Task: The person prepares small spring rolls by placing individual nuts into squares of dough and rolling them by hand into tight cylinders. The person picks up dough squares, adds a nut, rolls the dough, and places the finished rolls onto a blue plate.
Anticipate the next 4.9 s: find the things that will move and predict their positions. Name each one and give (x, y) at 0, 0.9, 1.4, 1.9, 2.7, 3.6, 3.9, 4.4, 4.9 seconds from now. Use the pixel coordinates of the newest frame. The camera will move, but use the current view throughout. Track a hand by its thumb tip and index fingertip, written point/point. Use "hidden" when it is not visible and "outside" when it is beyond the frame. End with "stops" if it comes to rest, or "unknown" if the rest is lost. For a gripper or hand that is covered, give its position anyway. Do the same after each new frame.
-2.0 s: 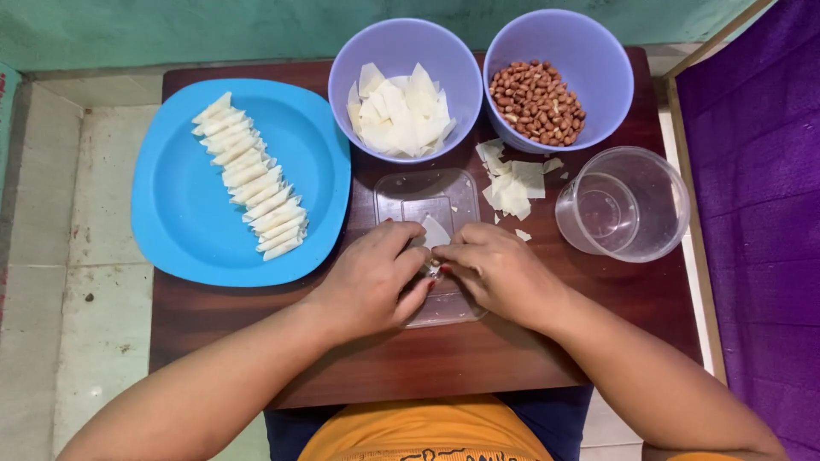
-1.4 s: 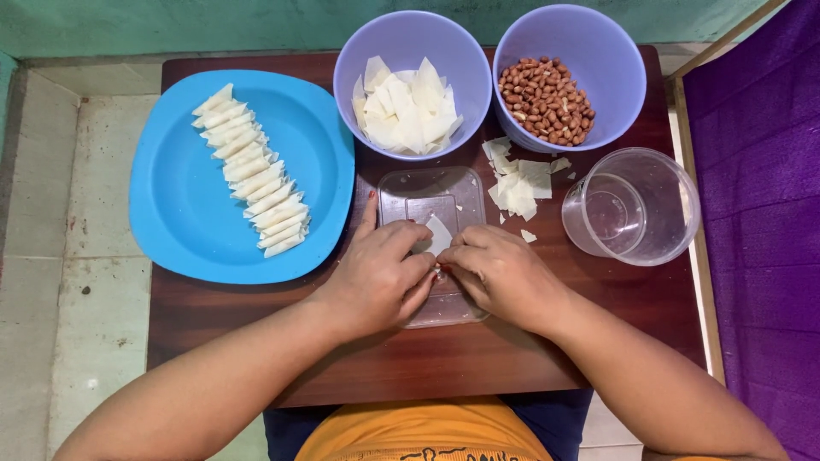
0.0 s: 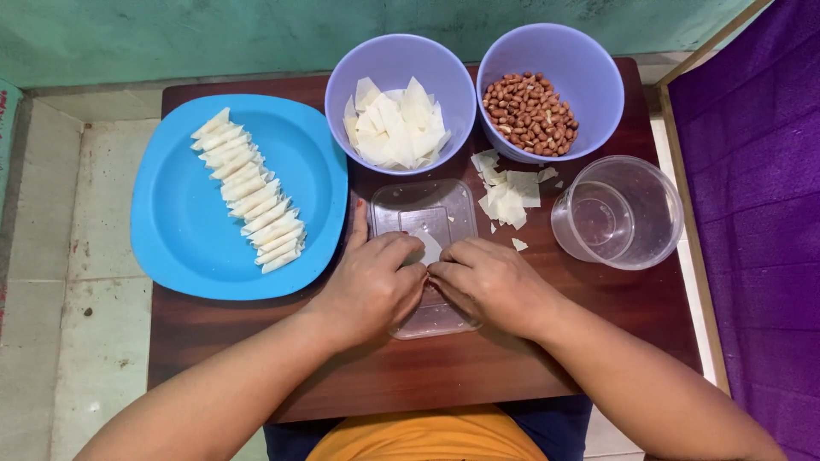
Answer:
right hand: (435, 278)/(439, 273) (439, 270)/(436, 269) (437, 276)/(433, 270) (433, 276)/(435, 272) (434, 276)/(433, 271) (447, 267)/(433, 265) (447, 266)/(433, 264) (443, 264)/(430, 260) (433, 271)/(439, 268)

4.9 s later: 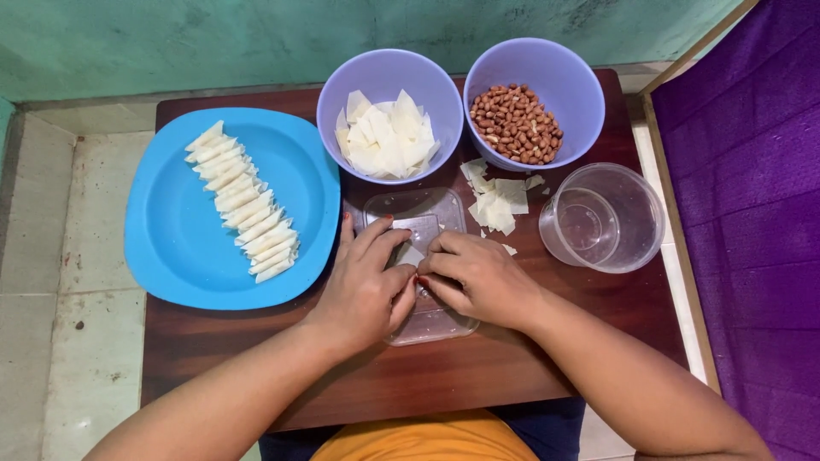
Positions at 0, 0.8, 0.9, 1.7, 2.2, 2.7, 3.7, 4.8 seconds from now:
small rolled dough wrapper: (413, 261) (414, 261) (414, 260) (419, 270) (413, 264) (415, 267) (415, 265) (422, 275)
right hand: (423, 279)/(429, 275) (433, 269)/(425, 269) (438, 269)/(424, 267) (437, 273)/(426, 266) (423, 276)/(427, 269) (425, 282)/(424, 268) (424, 280)/(433, 275) (433, 275)/(425, 269)

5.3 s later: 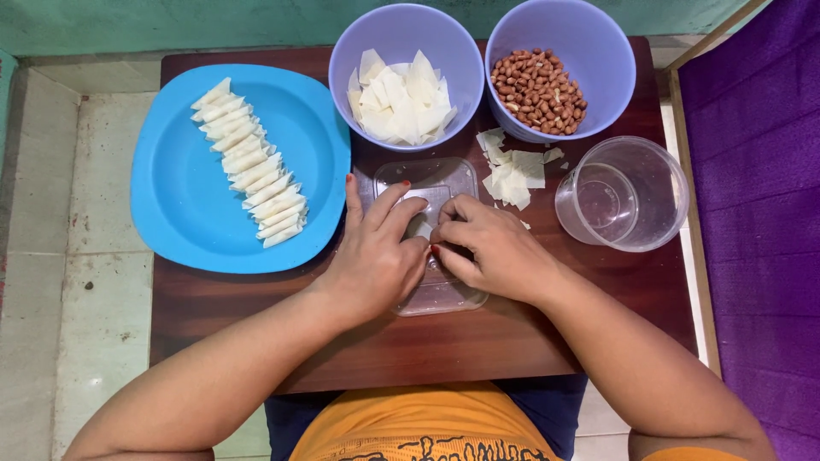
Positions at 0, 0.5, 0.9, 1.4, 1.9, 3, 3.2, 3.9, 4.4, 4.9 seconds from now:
small rolled dough wrapper: (429, 238) (434, 242) (436, 239) (428, 236) (429, 231) (437, 235) (440, 243) (454, 230) (450, 230) (447, 228)
left hand: (426, 244)/(421, 244) (427, 247)/(425, 240) (426, 243)/(422, 237) (424, 237)/(421, 234) (428, 232)/(422, 230) (427, 244)/(429, 243) (428, 251)/(430, 252) (440, 248)/(450, 229) stops
right hand: (441, 251)/(444, 246) (445, 243)/(437, 237) (454, 239)/(433, 226) (439, 244)/(442, 239) (439, 238)/(437, 228) (439, 251)/(433, 218) (436, 249)/(427, 232) (440, 236)/(443, 232) (438, 250)/(438, 226) (441, 239)/(436, 223)

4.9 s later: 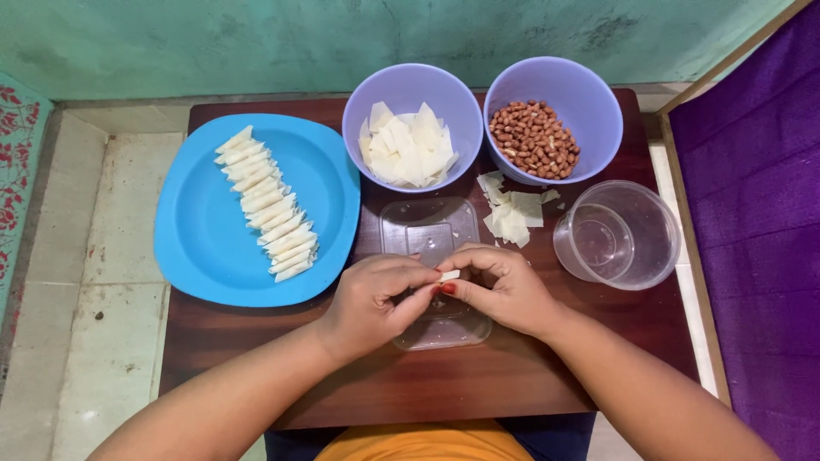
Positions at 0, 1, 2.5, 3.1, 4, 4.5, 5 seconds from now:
small rolled dough wrapper: (447, 277) (262, 175) (252, 213) (254, 213) hidden hidden hidden
left hand: (438, 285)/(445, 276) (254, 182)/(254, 186) (262, 214)/(262, 213) (260, 215)/(262, 214) (320, 234)/(281, 184) (334, 218)/(331, 177) (407, 172)/(413, 183)
right hand: (441, 286)/(436, 271) (451, 280)/(445, 256) (442, 289)/(437, 272) (441, 289)/(436, 274) (438, 292)/(435, 285) stops

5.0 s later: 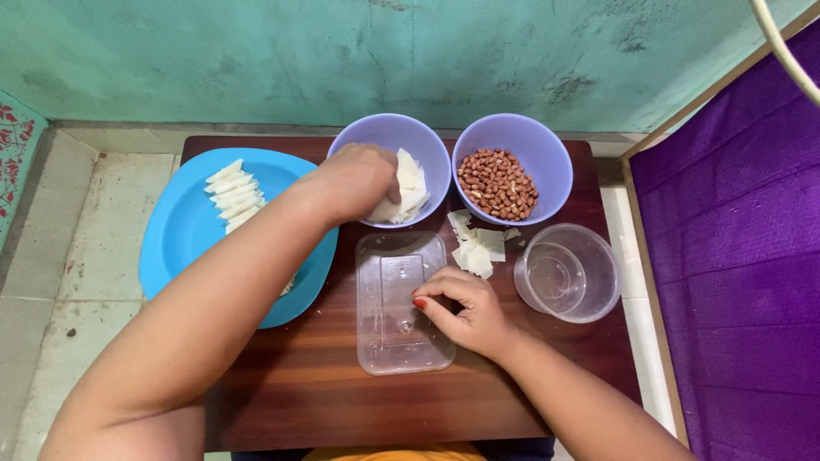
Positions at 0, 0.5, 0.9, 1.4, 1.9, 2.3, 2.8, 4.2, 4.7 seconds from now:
square dough wrapper: hidden (397, 216) (411, 264) (406, 257) (421, 243) (433, 162) hidden hidden hidden
bunch of dough pieces: (402, 190) (402, 190) (402, 190) (402, 190) (402, 190) (402, 190) (368, 184) (375, 184) (381, 166)
left hand: (389, 192)/(394, 203) (380, 214)/(390, 219) (404, 258)/(414, 264) (397, 249)/(406, 256) (397, 252)/(407, 248) (408, 266)/(415, 278) (404, 270)/(407, 286) (406, 275)/(407, 289) (403, 281)/(406, 293)
right hand: (415, 298)/(413, 298) (423, 287)/(417, 279) (419, 294)/(429, 234) (422, 274)/(421, 222) (432, 258)/(436, 220) (432, 180)/(419, 173) (384, 207)/(360, 176) (361, 191)/(346, 177) (392, 145)/(377, 138)

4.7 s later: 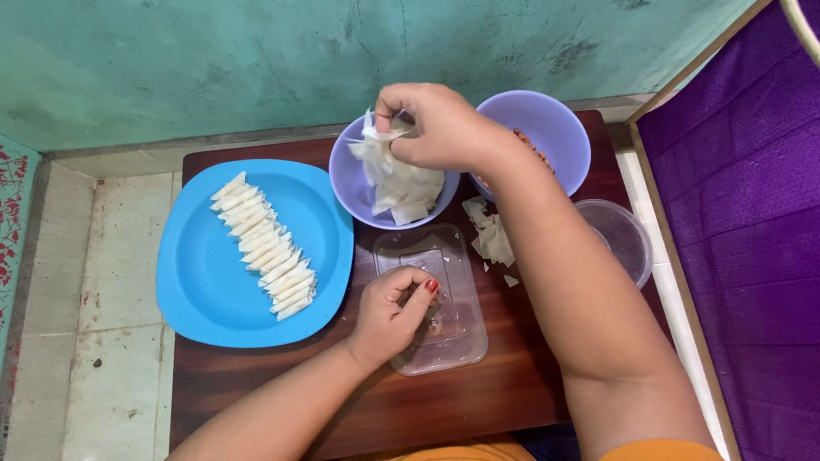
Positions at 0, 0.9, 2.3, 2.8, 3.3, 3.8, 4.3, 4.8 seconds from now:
diamond-shaped dough wrapper: hidden hidden (441, 265) (445, 288) (452, 293) (454, 297) (455, 299) (443, 295)
left hand: (433, 284)/(437, 297) (435, 279)/(437, 295) (440, 277)/(442, 273) (429, 318)/(432, 297) (454, 349)/(431, 340) (439, 276)/(437, 269) (446, 307)/(446, 309) (442, 327)/(434, 322)
right hand: (405, 143)/(389, 137) (419, 151)/(415, 153) (462, 267)/(456, 262) (464, 278)/(456, 272) (480, 311)/(472, 284) (463, 274)/(458, 260) (471, 292)/(459, 297) (450, 304)/(450, 294)

